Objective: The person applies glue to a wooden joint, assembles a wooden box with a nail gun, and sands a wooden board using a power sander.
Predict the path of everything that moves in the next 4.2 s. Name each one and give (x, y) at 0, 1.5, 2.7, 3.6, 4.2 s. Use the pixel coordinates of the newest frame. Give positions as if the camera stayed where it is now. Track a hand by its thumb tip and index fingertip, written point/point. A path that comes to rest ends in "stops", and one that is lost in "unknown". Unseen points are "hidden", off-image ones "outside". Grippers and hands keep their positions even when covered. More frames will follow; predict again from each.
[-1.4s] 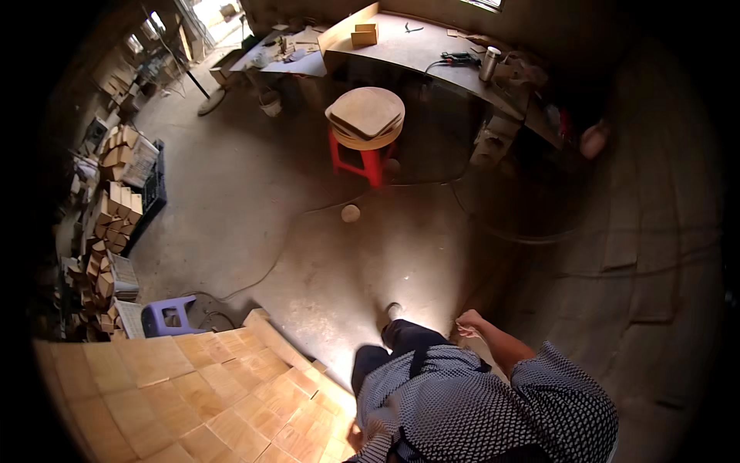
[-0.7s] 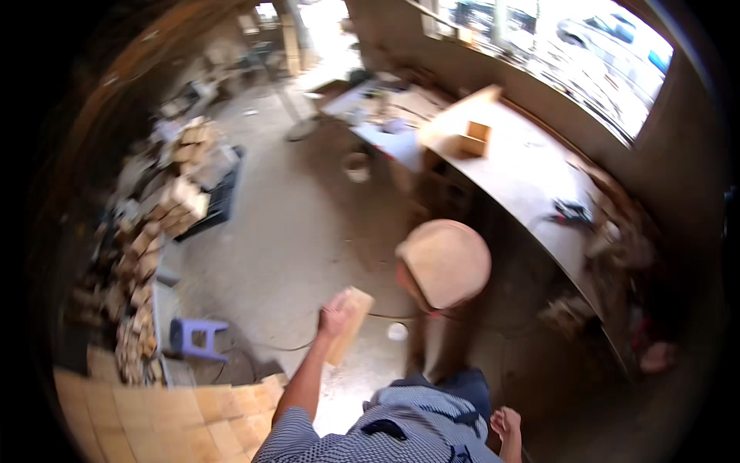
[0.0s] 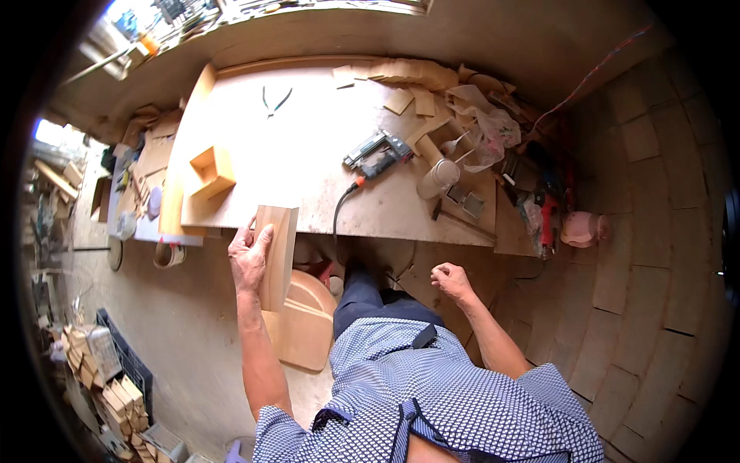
shallow pale wooden box: (275, 257) (306, 154) (289, 126) stops
small white glue bottle: hidden (445, 138) (375, 126) (333, 133) (346, 122)
small white glue bottle cap: hidden hidden hidden (265, 87) (254, 147)
left hand: (270, 231)/(259, 218) (311, 148)/(322, 143) (368, 108)/(369, 98) (260, 87)/(268, 92) (259, 146)/(260, 149)
right hand: (433, 271)/(432, 274) (457, 151)/(459, 153) (375, 115)/(377, 119) (324, 135)/(330, 126) (342, 118)/(344, 113)

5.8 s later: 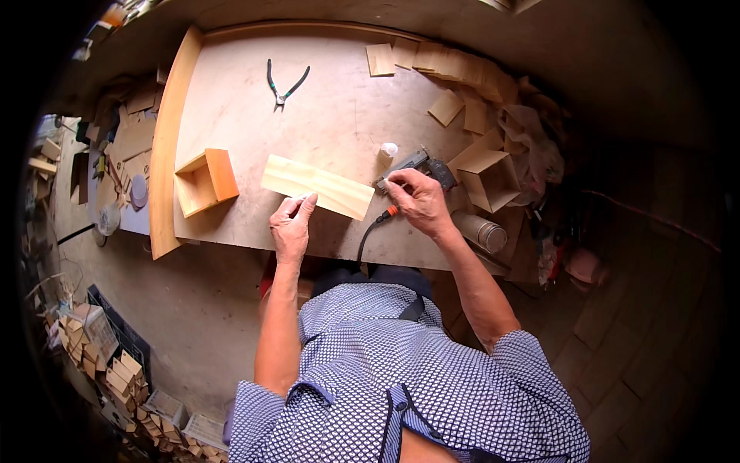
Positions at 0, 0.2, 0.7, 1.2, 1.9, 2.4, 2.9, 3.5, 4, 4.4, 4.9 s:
small white glue bottle: (386, 154) (386, 154) (386, 154) (386, 154) (386, 154) (386, 154) (387, 152) (391, 218) (387, 217) stops
right hand: (388, 185)/(388, 183) (376, 192)/(377, 187) (390, 187)/(388, 187) (391, 186)/(389, 183) (385, 184)/(379, 183) (394, 167)/(406, 143) (384, 157)/(389, 147) (392, 227)/(401, 213) (388, 222)/(397, 211) stops

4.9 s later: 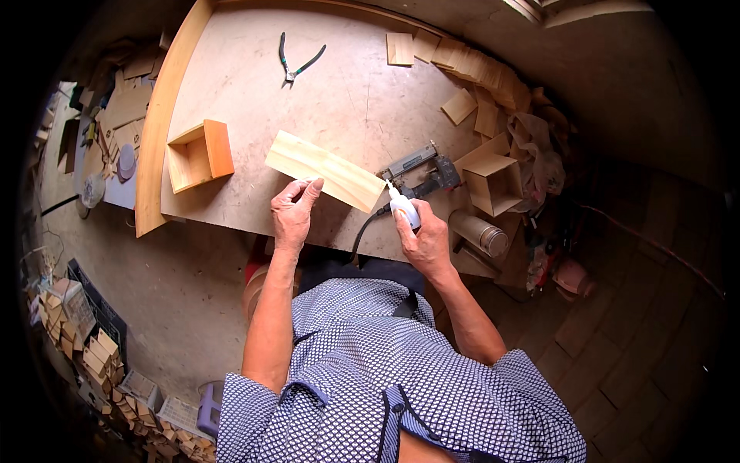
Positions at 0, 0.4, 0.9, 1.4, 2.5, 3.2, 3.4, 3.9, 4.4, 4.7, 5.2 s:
shallow pale wooden box: (325, 171) (328, 168) (328, 168) (328, 168) (329, 171) (326, 176) (331, 172) (334, 170) (316, 162) (260, 257) (440, 317)
small white glue bottle: (404, 208) (412, 201) (382, 206) (384, 209) (412, 116) (410, 110) stops
small white glue bottle cap: (304, 183) (291, 181) (323, 179) (340, 187) hidden hidden hidden hidden hidden hidden hidden
left hand: (321, 182)/(319, 186) (301, 178)/(314, 179) (306, 169)/(330, 165) (331, 176)/(347, 179) (320, 150)/(274, 128) (306, 150)/(276, 140) (331, 158)/(273, 124) (334, 152)/(291, 117) (332, 136)/(299, 146) (275, 224)/(240, 234) (436, 325)/(417, 324)
right hand: (398, 215)/(407, 206) (405, 211)/(405, 198) (370, 221)/(379, 199) (376, 224)/(384, 201) (401, 122)/(404, 113) (403, 114)/(414, 106) (411, 122)/(428, 112) (376, 217)/(374, 214) (376, 248)/(373, 247) (396, 270)/(392, 269) (467, 315)/(449, 297)

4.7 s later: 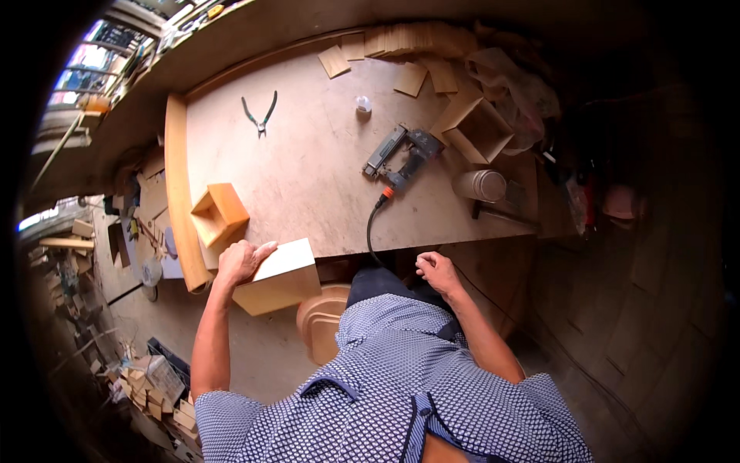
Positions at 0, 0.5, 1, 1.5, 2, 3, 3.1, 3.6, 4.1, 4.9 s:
shallow pale wooden box: (277, 278) (461, 289) (529, 323) (556, 368) (518, 428) (473, 460) (472, 460) (472, 461) (473, 460) (496, 425)
left hand: (279, 247)/(259, 265) (447, 297)/(430, 302) (524, 326)/(509, 319) (538, 388)/(544, 382) (505, 439)/(511, 438) outside/(487, 458) outside/(486, 458) outside/(482, 459) outside/(481, 458) (496, 428)/(490, 420)
right hand: (417, 259)/(416, 259) (501, 282)/(477, 269) (541, 329)/(546, 315) (540, 389)/(545, 377) (497, 435)/(504, 427) outside/(455, 458) outside/(454, 457) outside/(456, 461) outside/(461, 457) (497, 421)/(491, 415)

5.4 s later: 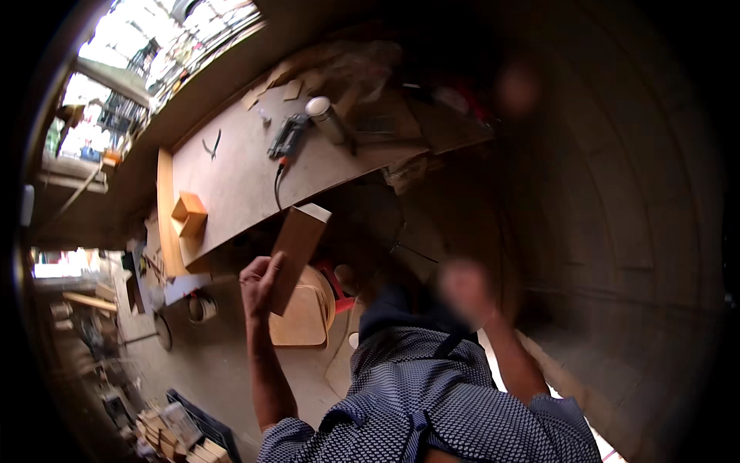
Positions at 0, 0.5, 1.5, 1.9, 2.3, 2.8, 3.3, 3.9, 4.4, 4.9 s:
shallow pale wooden box: (297, 255) (250, 187) (244, 166) (242, 165) (241, 166) (252, 176) (289, 198) (418, 244) (467, 297) (496, 403)
left hand: (280, 255)/(282, 264) (235, 190)/(234, 202) (233, 165)/(234, 179) (234, 167)/(231, 177) (231, 167)/(229, 181) (235, 175)/(237, 188) (268, 193)/(273, 210) (399, 239)/(384, 239) (458, 279)/(454, 271) (499, 402)/(496, 386)
right hand: (446, 272)/(445, 275) (346, 94)/(346, 93) (255, 119)/(258, 121) (248, 136)/(253, 138) (272, 94)/(275, 97) (336, 77)/(339, 74) (361, 117)/(353, 107) (453, 230)/(449, 226) (502, 308)/(492, 306) (507, 417)/(502, 409)

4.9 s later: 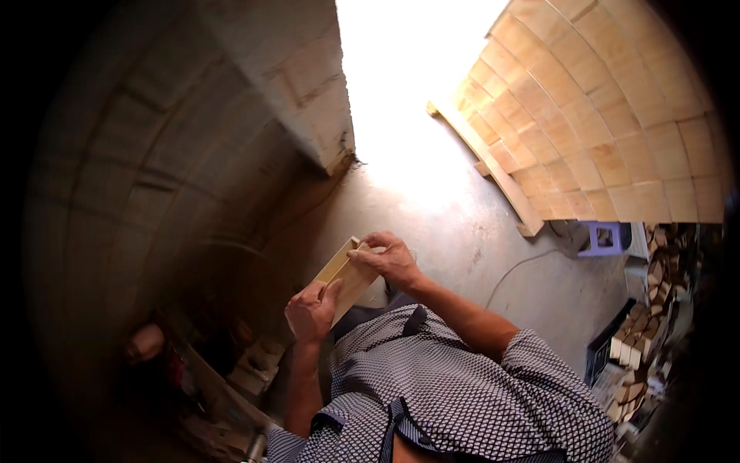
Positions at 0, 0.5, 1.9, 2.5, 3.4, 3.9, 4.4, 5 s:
shallow pale wooden box: (345, 279) (426, 142) outside outside (173, 0) (155, 7) (156, 0) outside
left hand: (339, 283)/(327, 293) (414, 133)/(405, 151) outside outside outside (152, 7)/(152, 12) (153, 0)/(152, 6) outside/(151, 3)
right hand: (355, 250)/(356, 249) (472, 115)/(460, 122) outside outside outside outside outside outside

